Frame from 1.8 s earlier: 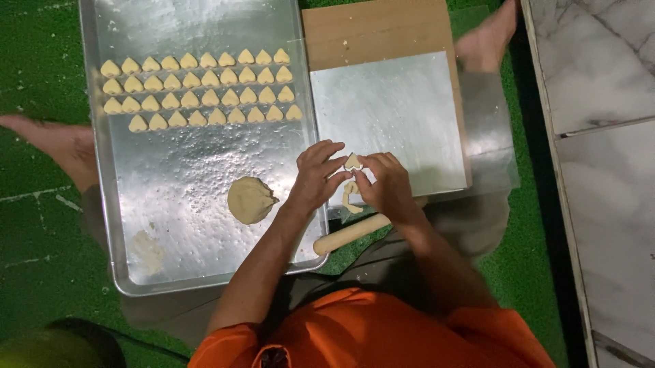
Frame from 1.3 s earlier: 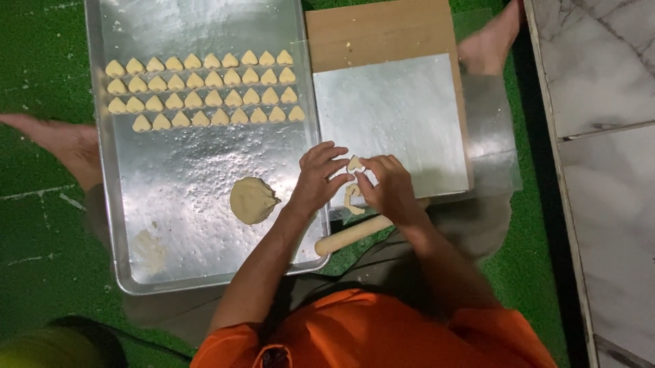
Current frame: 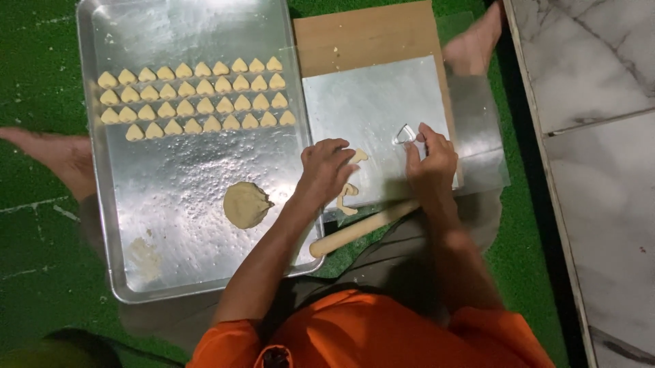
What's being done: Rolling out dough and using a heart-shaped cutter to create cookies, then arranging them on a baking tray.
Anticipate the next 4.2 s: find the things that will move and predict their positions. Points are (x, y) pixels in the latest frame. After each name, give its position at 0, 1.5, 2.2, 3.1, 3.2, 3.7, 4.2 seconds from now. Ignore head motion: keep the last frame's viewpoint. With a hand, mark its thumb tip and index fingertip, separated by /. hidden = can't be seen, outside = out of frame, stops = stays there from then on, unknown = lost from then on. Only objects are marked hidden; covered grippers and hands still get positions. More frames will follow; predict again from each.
wooden rolling pin: (366, 226) (427, 144) (394, 179) (392, 152) (392, 152) (392, 176) (389, 144)
left hand: (355, 166)/(354, 155) (356, 169)/(357, 160) (335, 183)/(336, 167) (332, 126)/(332, 109) (333, 125)/(331, 108) (331, 183)/(330, 157) (333, 114)/(326, 96)
right hand: (411, 143)/(418, 131) (435, 176)/(438, 149) (382, 181)/(380, 173) (394, 136)/(393, 113) (394, 138)/(398, 109) (382, 205)/(393, 169) (383, 148)/(396, 116)

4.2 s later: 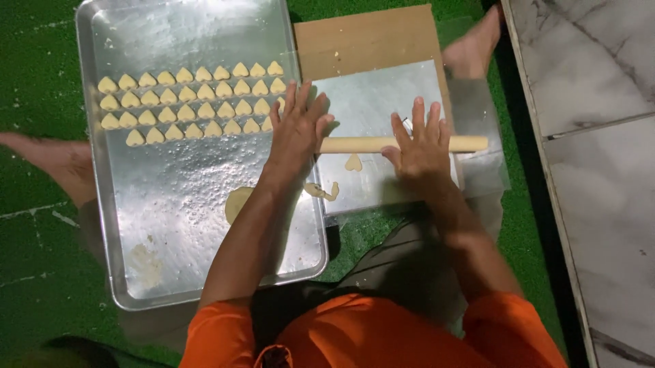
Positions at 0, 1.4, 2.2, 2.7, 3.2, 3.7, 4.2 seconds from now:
wooden rolling pin: (389, 145) (321, 234) (352, 227) stops
heart-shaped dough cookie: (353, 164) (353, 164) (353, 164) (353, 164) (353, 164) (354, 168) (344, 176)
left hand: (332, 115)/(325, 97) (269, 225)/(264, 222) (330, 193)/(330, 177) (351, 182)/(352, 153) (353, 185)/(352, 154) (358, 170)/(355, 168) (337, 171)/(342, 171)
right hand: (382, 149)/(395, 117) (362, 187)/(371, 165) (359, 177)/(367, 155) (361, 177)/(359, 153) (355, 179)/(360, 153) (353, 169)/(356, 169) (353, 178)/(350, 164)

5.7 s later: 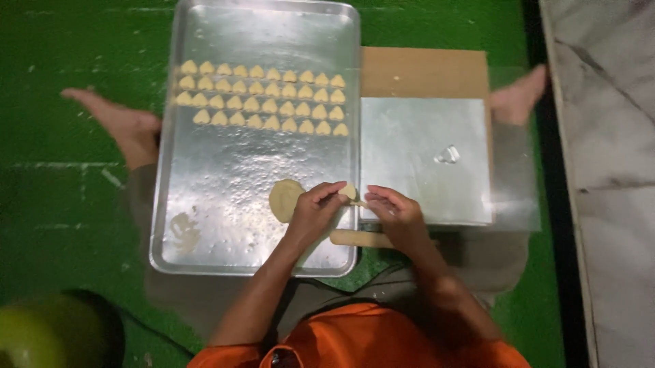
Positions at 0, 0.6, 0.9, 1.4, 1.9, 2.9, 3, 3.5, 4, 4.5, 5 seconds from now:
heart-shaped dough cookie: (348, 192) (168, 118) (175, 113) (174, 114) (174, 115) (176, 116) (173, 114) stops
thin dough scrap strip: (357, 203) (357, 203) (357, 203) (357, 203) (357, 203) (357, 203) (357, 203) (357, 203) (357, 203) (344, 204) (297, 189)
left hand: (346, 198)/(346, 185) (171, 124)/(165, 115) (177, 118)/(171, 108) (171, 121)/(174, 108) (179, 125)/(174, 107) (172, 118)/(170, 106) (171, 118)/(173, 105) (174, 149)/(173, 135) (278, 202)/(281, 184) (306, 214)/(303, 204) (292, 207)/(286, 201)
right hand: (368, 206)/(370, 189) (394, 198)/(395, 189) (392, 196)/(391, 188) (392, 196)/(391, 187) (391, 195)/(392, 187) (393, 195)/(393, 187) (393, 195)/(393, 188) (395, 195)/(394, 189) (392, 195)/(392, 193) (342, 209)/(335, 198) (289, 205)/(290, 188)

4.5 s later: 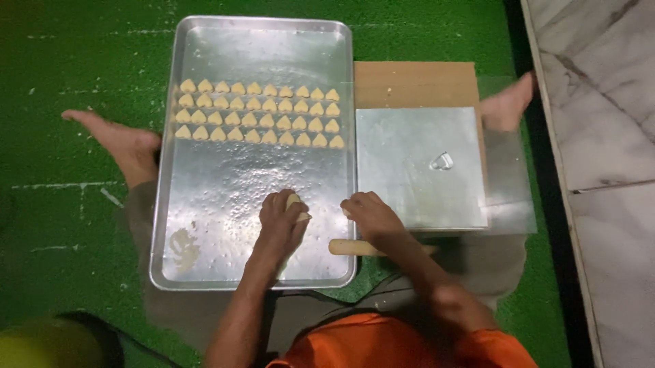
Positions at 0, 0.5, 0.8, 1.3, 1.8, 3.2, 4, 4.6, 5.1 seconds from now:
thin dough scrap strip: (347, 212) (298, 198) (299, 199) (298, 207) hidden hidden hidden hidden hidden
small lump of dough: hidden hidden hidden hidden (303, 208) (367, 222) (379, 219) (385, 209) (388, 217)
left hand: (309, 221)/(307, 211) (295, 214)/(290, 209) (299, 209)/(289, 202) (293, 208)/(289, 206) (296, 211)/(290, 210) (361, 228)/(365, 216) (371, 226)/(373, 221) (376, 215)/(381, 208) (376, 221)/(381, 218)
right hand: (345, 215)/(337, 205) (293, 212)/(293, 196) (294, 211)/(293, 199) (300, 222)/(294, 204) (307, 219)/(304, 214) (380, 220)/(379, 217) (386, 225)/(380, 213) (399, 209)/(390, 203) (392, 226)/(391, 215)

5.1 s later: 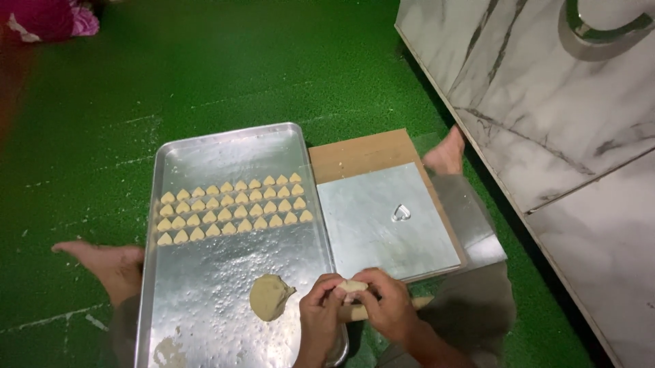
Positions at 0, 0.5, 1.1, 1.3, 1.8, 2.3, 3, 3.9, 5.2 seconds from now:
small lump of dough: (353, 287) (355, 275) (345, 277) (350, 269) (354, 267) (353, 273) (353, 271) (350, 267) (347, 269)
left hand: (343, 293)/(347, 289) (349, 287)/(349, 277) (337, 274)/(340, 270) (340, 269)/(342, 263) (347, 278)/(348, 270) (344, 272)/(350, 268) (347, 269)/(348, 261) (342, 267)/(340, 260) (337, 262)/(342, 266)
right hand: (360, 295)/(356, 284) (358, 288)/(356, 268) (357, 279)/(344, 260) (358, 276)/(354, 273) (363, 266)/(352, 259) (359, 267)/(351, 271) (359, 269)/(364, 259) (348, 282)/(351, 255) (359, 269)/(354, 264)

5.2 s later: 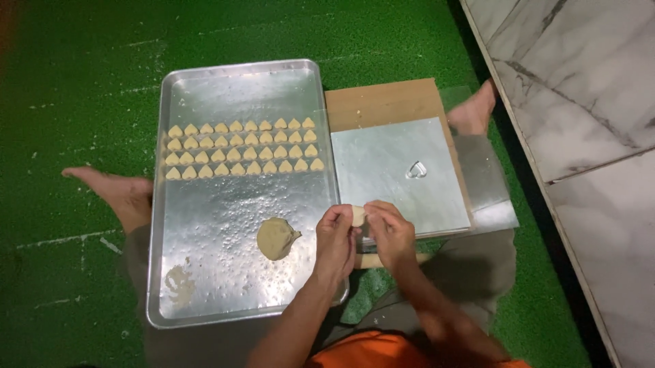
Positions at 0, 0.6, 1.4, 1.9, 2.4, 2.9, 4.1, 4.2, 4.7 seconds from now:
small lump of dough: (357, 216) (353, 228) (362, 219) (360, 226) (357, 226) (362, 224) (364, 223) (362, 224) (362, 229)
left hand: (348, 208)/(353, 213) (345, 219)/(357, 225) (354, 218)/(364, 225) (352, 218)/(359, 220) (357, 225)/(361, 213) (351, 218)/(350, 200) (363, 226)/(359, 212) (367, 229)/(349, 205) (359, 231)/(358, 223)
right hand: (370, 217)/(366, 212) (365, 226)/(362, 222) (362, 231)/(368, 207) (365, 225)/(369, 215) (363, 230)/(357, 221) (366, 228)/(366, 216) (377, 220)/(377, 218) (375, 221)/(376, 219) (370, 226)/(372, 218)

